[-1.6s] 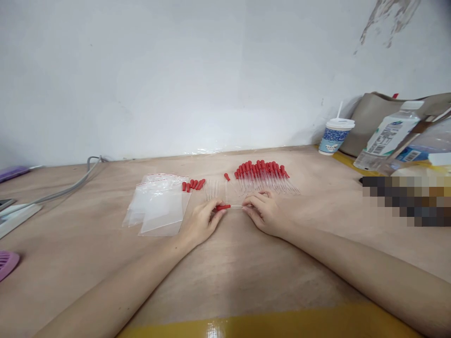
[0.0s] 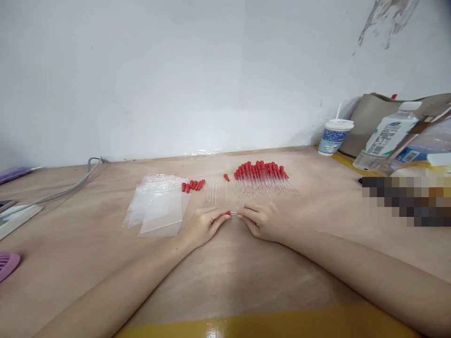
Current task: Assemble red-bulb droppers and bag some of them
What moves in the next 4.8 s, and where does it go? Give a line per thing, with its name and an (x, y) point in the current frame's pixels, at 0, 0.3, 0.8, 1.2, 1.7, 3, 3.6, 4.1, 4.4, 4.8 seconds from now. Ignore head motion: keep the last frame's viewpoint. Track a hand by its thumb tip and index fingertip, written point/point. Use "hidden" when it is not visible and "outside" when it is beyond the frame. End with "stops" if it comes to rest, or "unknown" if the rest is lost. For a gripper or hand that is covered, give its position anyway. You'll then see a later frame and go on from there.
red rubber bulb: (228, 213) (227, 212) (223, 210) (225, 216) (224, 213) (262, 171) hidden hidden hidden hidden
red rubber bulb: (202, 182) (202, 182) (202, 182) (202, 182) (202, 182) (202, 182) (202, 182) (202, 182) (203, 182) (214, 200)
clear glass dropper tube: hidden hidden hidden hidden hidden hidden (227, 193) (236, 199) (243, 209) (242, 207)
left hand: (228, 217)/(233, 214) (226, 215)/(231, 210) (226, 213)/(230, 209) (230, 219)/(233, 216) (228, 217)/(228, 212) (224, 215)/(225, 201) (214, 203)/(212, 194) (202, 187)/(202, 180) (206, 180)/(205, 181) (213, 198)/(215, 194)
right hand: (242, 216)/(240, 218) (240, 214)/(235, 216) (243, 212)/(237, 212) (241, 215)/(239, 218) (242, 213)/(240, 214) (258, 171)/(261, 179) (230, 189)/(233, 193) (238, 202)/(243, 204) (246, 212)/(250, 213) (243, 214)/(249, 209)

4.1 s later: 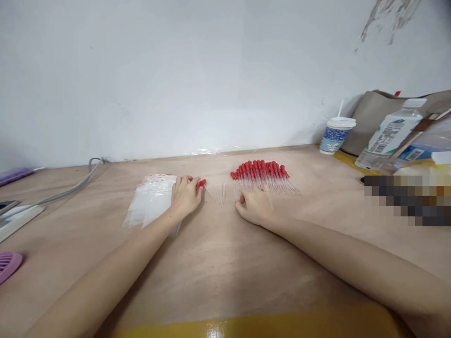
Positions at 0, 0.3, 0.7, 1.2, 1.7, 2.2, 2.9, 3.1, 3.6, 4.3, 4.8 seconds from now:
red rubber bulb: (204, 182) (203, 182) (214, 200) (222, 210) (222, 206) (225, 211) (226, 212) (225, 211) (222, 216) stops
clear glass dropper tube: (237, 199) (243, 209) (243, 207) (239, 210) (236, 206) (236, 212) (237, 211) (237, 210) (237, 214) stops
left hand: (202, 186)/(203, 180) (207, 180)/(205, 181) (213, 198)/(215, 194) (223, 213)/(226, 206) (222, 209)/(226, 208) (226, 212)/(230, 212) (227, 215)/(231, 212) (225, 214)/(230, 209) (230, 218)/(232, 217) stops
right hand: (239, 201)/(243, 204) (246, 212)/(250, 213) (244, 214)/(250, 209) (246, 209)/(250, 212) (243, 208)/(239, 208) (241, 211)/(237, 215) (244, 212)/(240, 212) (245, 211)/(240, 210) (242, 214)/(240, 216) (234, 215)/(235, 220) (243, 215)/(240, 217)

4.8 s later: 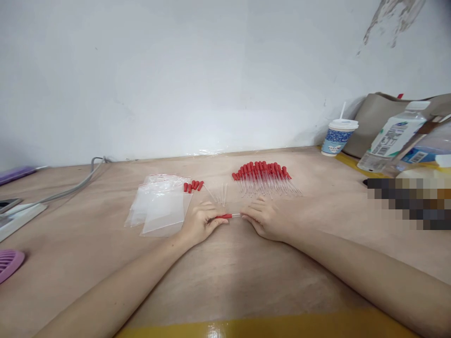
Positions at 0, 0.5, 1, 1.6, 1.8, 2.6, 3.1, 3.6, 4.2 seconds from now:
red rubber bulb: (225, 216) (263, 190) hidden hidden hidden hidden hidden hidden hidden
red rubber bulb: (185, 187) (185, 187) (185, 187) (185, 187) (185, 187) (199, 188) (207, 189) (206, 186) (220, 213)
clear glass dropper tube: hidden hidden hidden hidden hidden (232, 195) (239, 197) (249, 205) (244, 202)
red rubber bulb: (201, 185) (201, 185) (201, 185) (201, 185) (201, 185) (216, 187) stops
red rubber bulb: (197, 184) (197, 184) (197, 184) (197, 184) (197, 184) (212, 185) stops
red rubber bulb: (193, 184) (193, 184) (193, 184) (193, 184) (193, 184) (209, 184) hidden hidden (209, 188)
red rubber bulb: (190, 188) (190, 188) (190, 188) (190, 188) (190, 188) (205, 185) hidden hidden (205, 186)
left hand: (229, 220)/(231, 217) (227, 223)/(232, 208) (226, 223)/(228, 205) (228, 208)/(221, 190) (233, 208)/(227, 191) (218, 192)/(216, 185) (211, 192)/(211, 189) (210, 185)/(210, 187) (229, 212)/(223, 210)
right hand: (245, 215)/(242, 218) (256, 191)/(258, 197) (239, 181)/(243, 187) (226, 188)/(231, 194) (231, 190)/(234, 194) (233, 194)/(231, 194) (243, 201)/(240, 198) (253, 209)/(253, 206) (250, 205)/(249, 199)

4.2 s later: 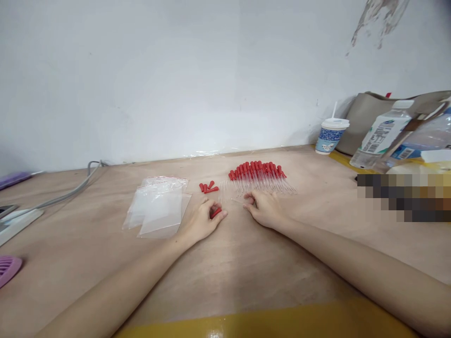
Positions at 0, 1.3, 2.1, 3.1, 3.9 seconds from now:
red rubber bulb: (216, 212) (220, 207) (228, 216) (226, 213) (224, 215)
clear glass dropper tube: (240, 202) (235, 208) (238, 214) stops
left hand: (226, 212)/(220, 210) (227, 210)/(228, 205) (229, 218)/(235, 220) (231, 216)/(233, 214) (231, 219)/(233, 218)
right hand: (246, 204)/(245, 199) (242, 213)/(240, 213) (245, 212)/(241, 214) (244, 210)/(242, 213) (240, 213)/(241, 219)

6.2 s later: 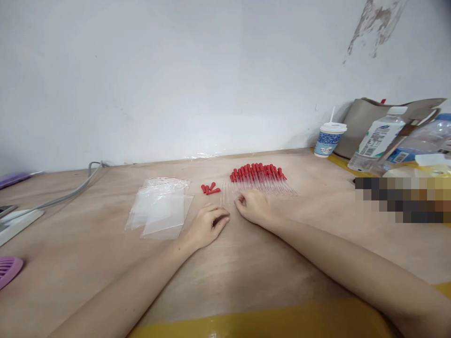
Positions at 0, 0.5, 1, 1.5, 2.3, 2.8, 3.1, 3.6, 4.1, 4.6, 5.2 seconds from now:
red rubber bulb: (215, 191) (216, 188) (220, 191) (222, 211) (228, 208) (229, 214) (230, 216) (227, 216) (226, 219) (225, 217) (271, 169)
clear glass dropper tube: (235, 198) (241, 207) (242, 205) (246, 197) (241, 208) (241, 213) (242, 215) (242, 213) (240, 217) (237, 215) hidden
left hand: (227, 216)/(231, 215) (219, 188)/(219, 188) (222, 193)/(221, 191) (231, 211)/(225, 211) (229, 210)/(232, 212) (232, 215)/(235, 218) (234, 218)/(237, 219) (233, 218)/(235, 216) (233, 221)/(236, 219) (232, 219)/(234, 217) (229, 217)/(232, 211)
right hand: (238, 200)/(241, 203) (243, 212)/(251, 208) (250, 205)/(253, 209) (258, 200)/(251, 198) (249, 210)/(246, 212) (247, 213)/(244, 217) (247, 213)/(244, 216) (249, 213)/(247, 216) (241, 215)/(243, 222) (237, 215)/(244, 224) (269, 171)/(271, 179)

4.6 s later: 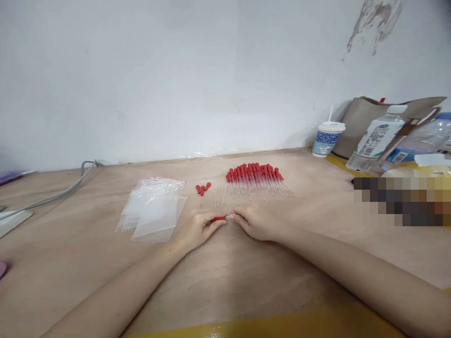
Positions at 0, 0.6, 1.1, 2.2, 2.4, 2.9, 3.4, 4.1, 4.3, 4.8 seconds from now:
red rubber bulb: (218, 219) (267, 169) hidden hidden hidden hidden hidden hidden hidden hidden
red rubber bulb: (207, 186) (207, 186) (207, 186) (206, 177) (206, 175) (211, 209) (211, 213) (214, 209) (217, 209) (219, 217)
clear glass dropper tube: hidden (223, 195) (223, 195) (237, 208) (238, 208) (232, 208) (227, 214) (229, 210) (229, 211) (230, 216)
left hand: (226, 221)/(229, 219) (223, 219)/(227, 213) (224, 219)/(227, 217) (212, 182)/(205, 185) (211, 176)/(207, 179) (218, 214)/(212, 212) (220, 215)/(222, 212) (217, 211)/(220, 211) (219, 212)/(222, 212) (222, 218)/(225, 219)
right hand: (232, 217)/(238, 226) (266, 171)/(268, 179) (246, 179)/(251, 184) (240, 211)/(247, 212) (244, 209)/(249, 214) (239, 210)/(236, 210) (236, 215)/(232, 217) (237, 212)/(234, 214) (236, 215)/(233, 216) (236, 216)/(234, 219)

